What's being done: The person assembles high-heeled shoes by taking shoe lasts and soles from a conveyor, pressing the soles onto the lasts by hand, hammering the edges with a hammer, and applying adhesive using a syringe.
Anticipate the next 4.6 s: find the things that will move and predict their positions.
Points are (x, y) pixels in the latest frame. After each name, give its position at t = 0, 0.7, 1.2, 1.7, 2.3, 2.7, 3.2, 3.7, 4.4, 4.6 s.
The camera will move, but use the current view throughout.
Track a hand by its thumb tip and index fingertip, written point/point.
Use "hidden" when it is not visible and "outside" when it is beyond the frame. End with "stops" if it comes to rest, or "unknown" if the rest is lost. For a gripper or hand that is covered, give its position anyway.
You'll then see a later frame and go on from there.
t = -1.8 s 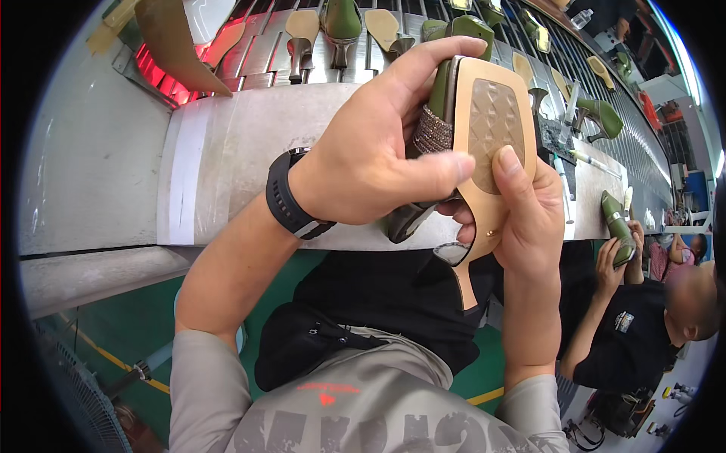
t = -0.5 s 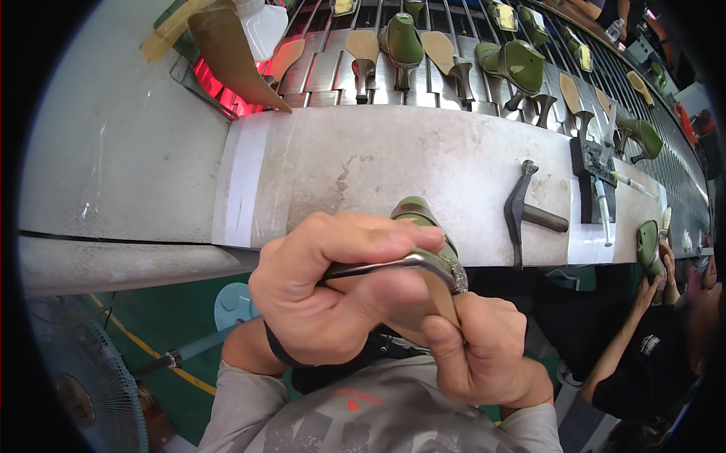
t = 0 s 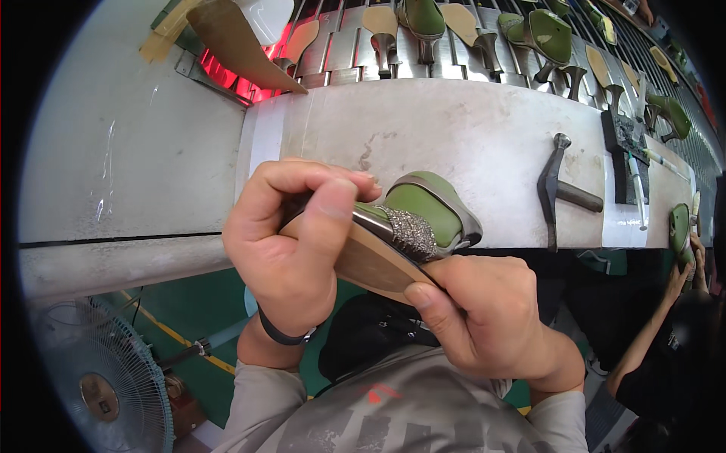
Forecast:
green shoe last with metallic upper and glitter strap: (414, 215) (407, 195) (424, 189) (480, 203) (430, 201) (419, 192) (431, 202) (434, 197) (440, 199) (446, 200)
tan sole with metallic high heel: (377, 266) (359, 230) (375, 223) (505, 181) (457, 243) (440, 237) (459, 196) (464, 188) (467, 189) (475, 193)
left hand: (341, 184)/(332, 167) (308, 139)/(314, 139) (313, 128)/(316, 124) (387, 113)/(445, 130) (398, 133)/(459, 158) (376, 134)/(456, 160) (450, 72)/(472, 105) (452, 73)/(479, 98) (433, 68)/(469, 87) (437, 52)/(477, 89)
right hand: (406, 290)/(426, 281) (403, 258)/(439, 264) (424, 243)/(454, 247) (607, 191)/(591, 163) (473, 259)/(468, 233) (458, 239)/(460, 213) (469, 150)/(469, 125) (459, 172)/(480, 178) (458, 169)/(490, 183) (459, 168)/(495, 179)

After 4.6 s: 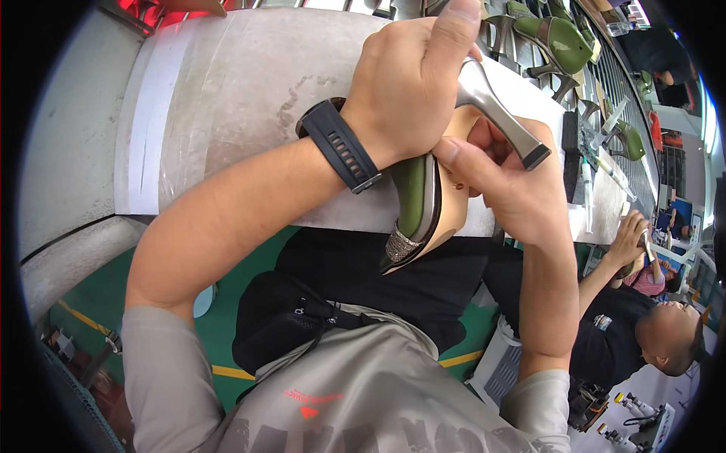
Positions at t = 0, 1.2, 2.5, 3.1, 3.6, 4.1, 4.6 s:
green shoe last with metallic upper and glitter strap: (412, 183) (421, 170) (415, 170) (442, 148) (441, 159) (438, 158) (446, 156)
tan sole with metallic high heel: (453, 181) (461, 167) (454, 176) (427, 192) (435, 198) (435, 193) (440, 193)
left hand: outside/(481, 56) (479, 16)/(472, 62) (485, 43)/(470, 56) (387, 214)/(416, 145) (424, 222)/(414, 145) (405, 189)/(413, 173) (417, 181)/(425, 152)
right hand: (434, 144)/(469, 164) (446, 118)/(446, 117) (434, 126)/(441, 104) (431, 197)/(468, 120) (436, 203)/(473, 136) (435, 190)/(467, 134) (446, 192)/(476, 142)

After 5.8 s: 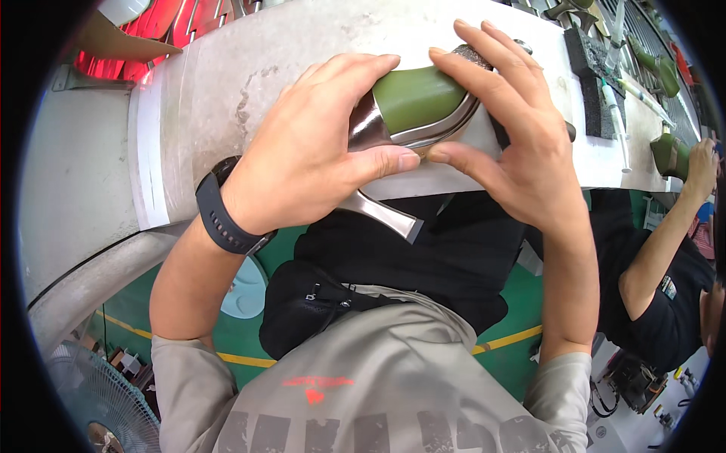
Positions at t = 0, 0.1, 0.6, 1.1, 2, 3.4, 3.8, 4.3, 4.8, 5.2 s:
green shoe last with metallic upper and glitter strap: (397, 104) (397, 104) (411, 97) (436, 105) (454, 111) (427, 98) (418, 108) (412, 90) (434, 106) (396, 4)
tan sole with metallic high heel: (424, 149) (418, 146) (442, 134) (464, 121) (464, 126) (431, 147) (399, 156) (408, 150) (457, 121) (475, 7)
dark cobbler's hammer: (501, 130) (501, 130) (501, 130) (603, 99) (581, 105) (438, 266) (432, 260) (558, 200) (578, 80) (570, 106)
left hand: (402, 154)/(399, 56) (400, 148)/(399, 59) (413, 140)/(414, 39) (431, 148)/(465, 26) (431, 165)/(461, 31) (425, 120)/(428, 60) (426, 93)/(424, 65) (440, 94)/(429, 50) (443, 140)/(439, 56) (513, 95)/outside
right hand: (444, 149)/(437, 56) (433, 146)/(422, 58) (531, 118)/(519, 75) (599, 86)/(578, 50) (534, 102)/(530, 74) (388, 225)/(404, 175) (400, 208)/(415, 175) (507, 179)/(536, 135) (534, 48)/(525, 42) (547, 77)/(534, 70)

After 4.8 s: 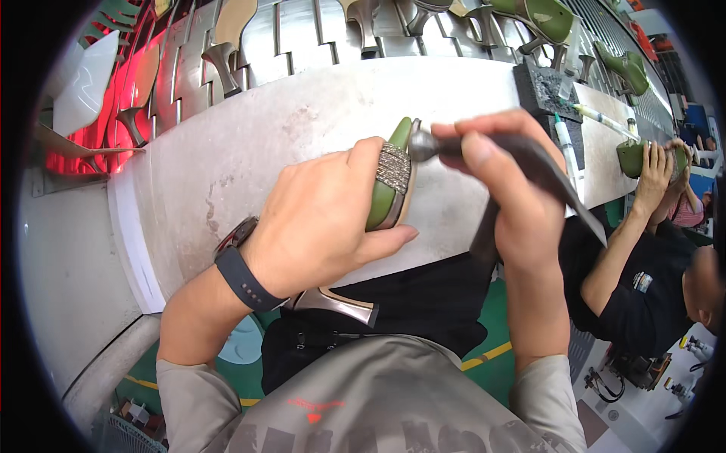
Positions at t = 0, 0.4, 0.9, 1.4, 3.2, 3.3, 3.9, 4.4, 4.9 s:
green shoe last with metallic upper and glitter strap: (382, 198) (309, 249) (270, 288) (259, 267) (272, 233) (271, 229) (275, 229) (283, 236) (279, 238)
tan sole with metallic high heel: (404, 210) (372, 230) (427, 316) (346, 299) (320, 226) (318, 222) (307, 209) (300, 210) (312, 227)
dark cobbler's hammer: (516, 159) (510, 164) (575, 388) (465, 342) (442, 297) (444, 293) (389, 153) (390, 149) (340, 114)
left hand: (394, 226)/(383, 147) (414, 276)/(392, 76) (424, 298)/(497, 242) (381, 321)/(320, 284) (335, 278)/(319, 259) (337, 282)/(322, 263) (345, 287)/(331, 274) (310, 274)/(247, 155) (319, 271)/(252, 152)
right hand: (469, 138)/(463, 127) (489, 148)/(477, 140) outside/(558, 368) (415, 362)/(410, 336) (397, 312)/(396, 265) (396, 310)/(395, 265) (311, 194)/(325, 183) (366, 73)/(349, 114) (285, 45)/(296, 93)

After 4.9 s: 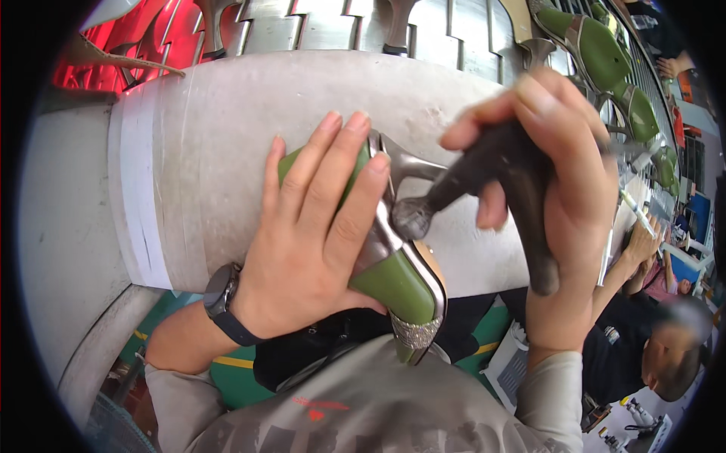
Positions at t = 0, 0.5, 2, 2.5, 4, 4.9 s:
dark cobbler's hammer: (505, 153) (497, 163) (545, 201) stops
green shoe last with metallic upper and glitter strap: hidden hidden hidden hidden (290, 145) (311, 145)
tan sole with metallic high heel: hidden hidden hidden hidden (476, 135) (473, 153)
left hand: (392, 286)/(388, 145) (383, 284)/(386, 144) (457, 187)/(483, 149) (456, 206)/(466, 180) (228, 92)/(278, 66) (184, 66)/(298, 8)
right hand: (534, 73)/(492, 116) (529, 106)/(492, 138) (666, 105)/(666, 107) (645, 109)/(646, 117) (434, 206)/(476, 146) (484, 177)/(459, 201)

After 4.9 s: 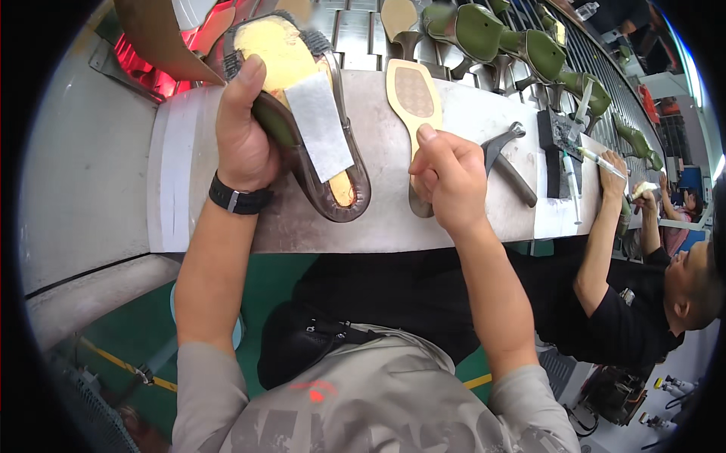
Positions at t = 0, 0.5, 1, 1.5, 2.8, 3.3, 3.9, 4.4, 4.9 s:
green shoe last with metallic upper and glitter strap: (304, 119) (284, 126) (425, 179) (457, 254) (455, 205) (488, 168) (440, 264) (397, 269) (381, 251)
tan sole with metallic high heel: (417, 119) (454, 233) (492, 282) (461, 316) (522, 206) (532, 218) (444, 359) (365, 339) (330, 314)
left hand: (237, 56)/(294, 39) (223, 71)/(288, 48) (442, 100)/(443, 40) (478, 382)/(512, 198) (518, 74)/(532, 75) (529, 200)/(531, 91) (443, 379)/(447, 310) (327, 266)/(304, 228) (237, 222)/(260, 199)
right hand: (430, 133)/(418, 161) (495, 292)/(484, 271) (482, 297)/(463, 283) (461, 315)/(425, 319) (550, 182)/(493, 184) (552, 198)/(495, 201) (425, 359)/(427, 355) (393, 352)/(395, 337) (368, 321)/(404, 317)

